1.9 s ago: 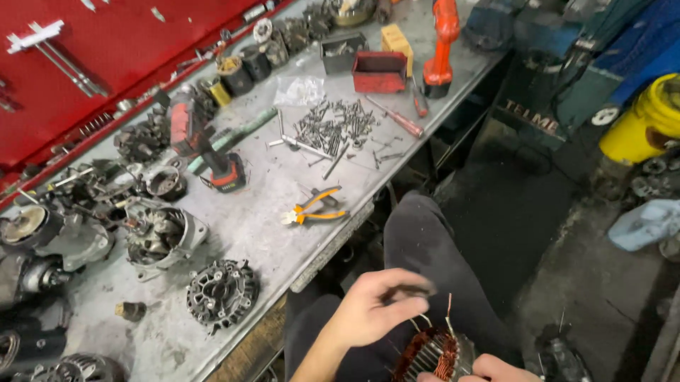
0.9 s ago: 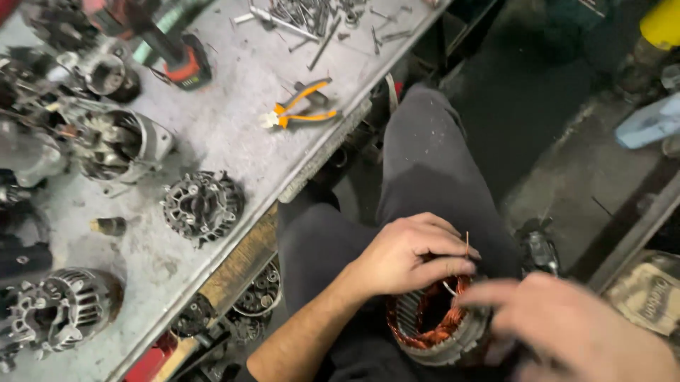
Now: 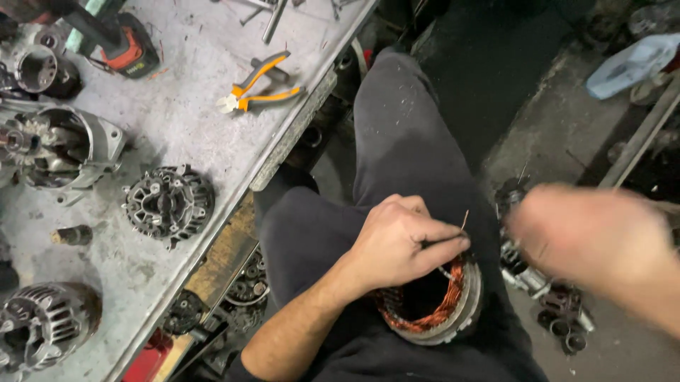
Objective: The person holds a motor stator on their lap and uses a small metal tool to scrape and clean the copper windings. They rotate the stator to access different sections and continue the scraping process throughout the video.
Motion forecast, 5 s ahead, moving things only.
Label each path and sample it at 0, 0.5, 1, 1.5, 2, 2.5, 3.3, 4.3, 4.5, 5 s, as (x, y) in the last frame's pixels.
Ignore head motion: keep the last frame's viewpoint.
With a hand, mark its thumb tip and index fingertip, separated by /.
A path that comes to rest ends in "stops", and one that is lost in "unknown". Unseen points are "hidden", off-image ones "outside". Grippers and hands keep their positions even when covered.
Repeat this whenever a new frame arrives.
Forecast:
small dark-handled scraping knife: hidden hidden (482, 242) (486, 232) (541, 194) (482, 230) hidden (463, 217) (462, 232) (458, 274)
left hand: (462, 247)/(461, 238) (461, 252)/(464, 241) (467, 249)/(464, 240) (470, 243)/(466, 235) (461, 246)/(461, 226) (460, 246)/(461, 235) (477, 255)/(477, 246) (429, 260)/(441, 246) (424, 262)/(436, 247) (419, 264)/(431, 248)
right hand: (515, 226)/(526, 223) (498, 225)/(521, 223) (492, 230)/(530, 229) (498, 228)/(534, 228) (519, 196)/(562, 205) (485, 239)/(499, 225) (509, 218)/(547, 225) (453, 230)/(478, 221) (452, 231)/(475, 220) (443, 225)/(466, 212)

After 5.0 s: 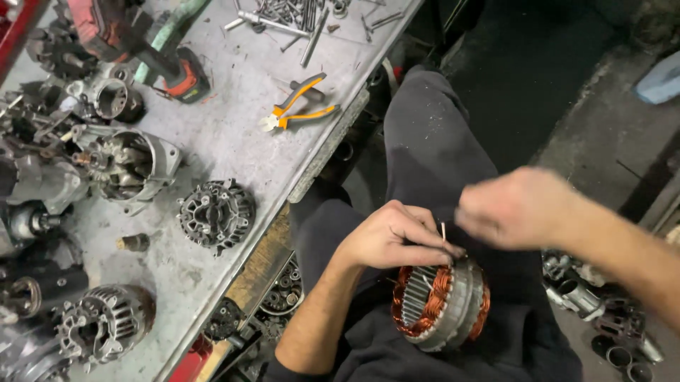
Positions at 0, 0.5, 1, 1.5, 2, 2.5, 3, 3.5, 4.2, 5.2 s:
motor stator with copper windings: (441, 302) (431, 304) (443, 293) (469, 313) (466, 316) (450, 316) (458, 185) (443, 194) (430, 174) (434, 172)
small dark-handled scraping knife: (479, 277) (472, 326) (458, 339) (486, 298) (514, 258) (541, 219) (511, 189) (511, 193) (491, 163) (495, 171)
left hand: (440, 265)/(452, 250) (412, 262)/(414, 248) (447, 254)/(446, 248) (458, 284)/(464, 283) (453, 286)/(459, 291) (444, 300)/(452, 286) (436, 166)/(462, 141) (404, 199)/(436, 163) (380, 158)/(391, 119) (396, 128)/(372, 76)
right hand: (465, 228)/(489, 217) (471, 300)/(483, 287) (481, 330)/(488, 311) (492, 244)/(531, 250) (485, 264)/(515, 260) (507, 222)/(541, 224) (477, 189)/(508, 171) (463, 200)/(506, 175) (463, 173)/(488, 146) (454, 170)/(486, 145)

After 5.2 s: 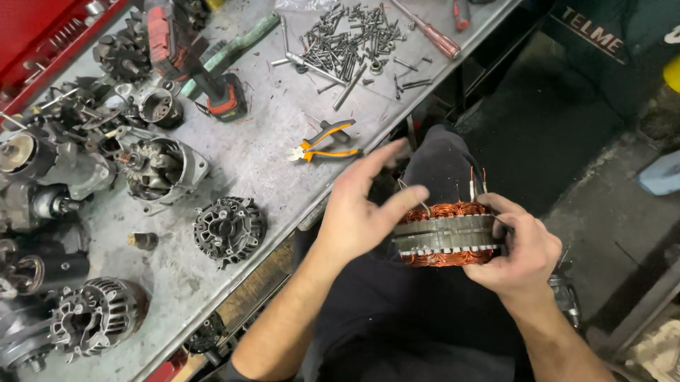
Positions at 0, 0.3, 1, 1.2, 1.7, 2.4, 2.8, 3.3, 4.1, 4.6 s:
motor stator with copper windings: (447, 235) (450, 237) (445, 229) (442, 230) (472, 239) (481, 238) (475, 231) (471, 235) (477, 234) (480, 246)
small dark-handled scraping knife: (504, 244) (507, 247) (523, 238) (527, 235) (538, 228) (568, 185) hidden hidden (536, 235) (520, 213)
left hand: (423, 195)/(407, 147) (418, 186)/(428, 171) (452, 199)/(440, 180) (433, 191)/(437, 178) (479, 199)/(474, 199) (506, 217)/(495, 228) (519, 223)/(507, 232) (522, 227)/(507, 239) (523, 227)/(510, 232) (490, 212)/(490, 208)
right hand: (466, 236)/(498, 220) (472, 239)/(503, 230) (457, 256)/(491, 240) (455, 253)/(490, 241) (497, 269)/(524, 226) (548, 203)/(591, 219) (542, 221)/(582, 236) (551, 217)/(587, 238) (538, 219)/(568, 235) (510, 211)/(545, 229)

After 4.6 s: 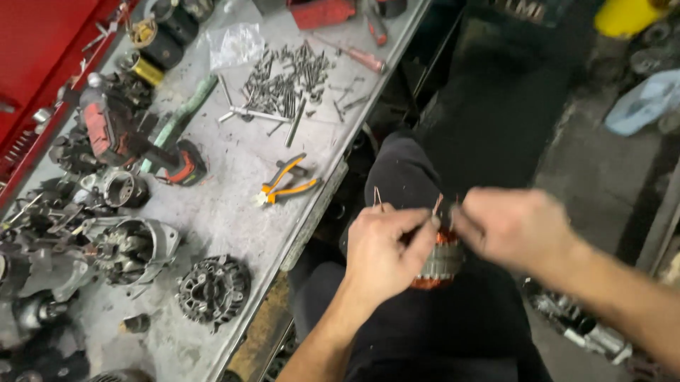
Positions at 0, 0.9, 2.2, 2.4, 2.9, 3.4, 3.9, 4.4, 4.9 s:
motor stator with copper windings: (430, 257) (417, 258) (386, 253) (384, 255) (385, 255) (394, 251) (395, 249) (382, 245) (380, 243)
small dark-handled scraping knife: (465, 211) (457, 211) (396, 169) (408, 192) (416, 184) (423, 199) (431, 214) (439, 229) (444, 221)
left hand: (431, 221)/(431, 217) (407, 229)/(408, 221) (389, 224)/(386, 215) (384, 221)/(384, 212) (380, 223)/(384, 214) (392, 223)/(391, 218) (402, 230)/(400, 220) (414, 230)/(406, 215) (420, 231)/(411, 223)
right hand: (456, 212)/(491, 221) (449, 207)/(477, 213) (382, 202)/(387, 194) (395, 201)/(399, 190) (409, 201)/(438, 200) (420, 206)/(458, 209) (424, 214)/(456, 211) (438, 213)/(470, 216) (438, 218)/(476, 217)

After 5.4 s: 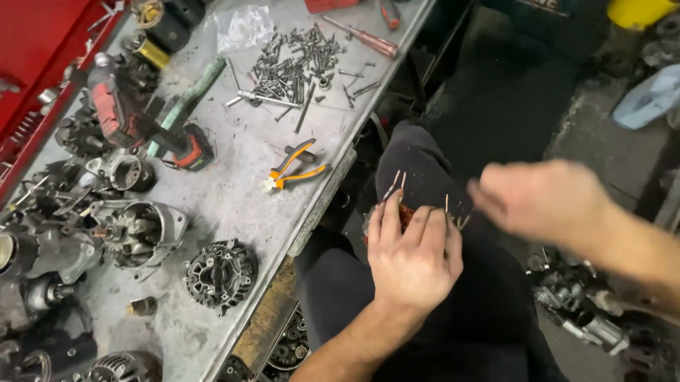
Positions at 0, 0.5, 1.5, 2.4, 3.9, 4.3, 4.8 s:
motor stator with copper windings: (409, 231) (408, 224) (409, 228) (399, 231) (416, 240) (428, 247) (419, 252)
small dark-handled scraping knife: (471, 195) (474, 178) hidden hidden (468, 188) (492, 192) (532, 221)
left hand: (449, 224)/(438, 214) (447, 222)/(437, 208) (444, 232)/(435, 215) (454, 230)/(441, 218) (447, 238)/(443, 215) (433, 237)/(439, 220) (466, 257)/(457, 262)
right hand: (468, 202)/(506, 207) (464, 200)/(500, 203) (460, 210)/(499, 212) (478, 200)/(517, 205) (460, 218)/(448, 206) (454, 228)/(464, 215) (519, 235)/(520, 228)

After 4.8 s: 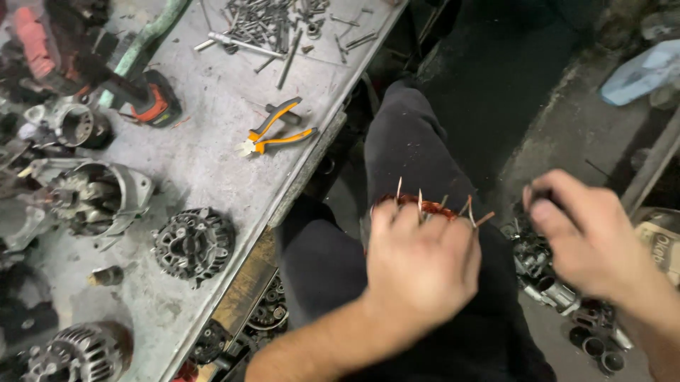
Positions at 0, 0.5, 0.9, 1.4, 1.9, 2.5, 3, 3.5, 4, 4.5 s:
motor stator with copper windings: (420, 231) (448, 242) (443, 244) (441, 239) (448, 224) (415, 250) (414, 358) (408, 360) (416, 376) (410, 361)
small dark-handled scraping knife: (539, 197) hidden hidden hidden (491, 197) (530, 189) (465, 263) (478, 242) (492, 222) (434, 286)
left hand: (473, 238)/(462, 243) (512, 260)/(505, 229) (510, 257)/(502, 232) (507, 239)/(498, 231) (464, 205)/(464, 199) (421, 248)/(398, 246) (449, 337)/(455, 331) (436, 320)/(438, 308) (430, 320)/(438, 314) (404, 317)/(407, 306)
right hand: (524, 212)/(525, 204) (546, 245)/(570, 253) (537, 237)/(563, 251) (519, 229)/(544, 243) (493, 195)/(512, 208) (518, 183)/(532, 196) (453, 285)/(442, 269) (452, 318)/(447, 281) (465, 231)/(471, 230) (437, 298)/(456, 286)

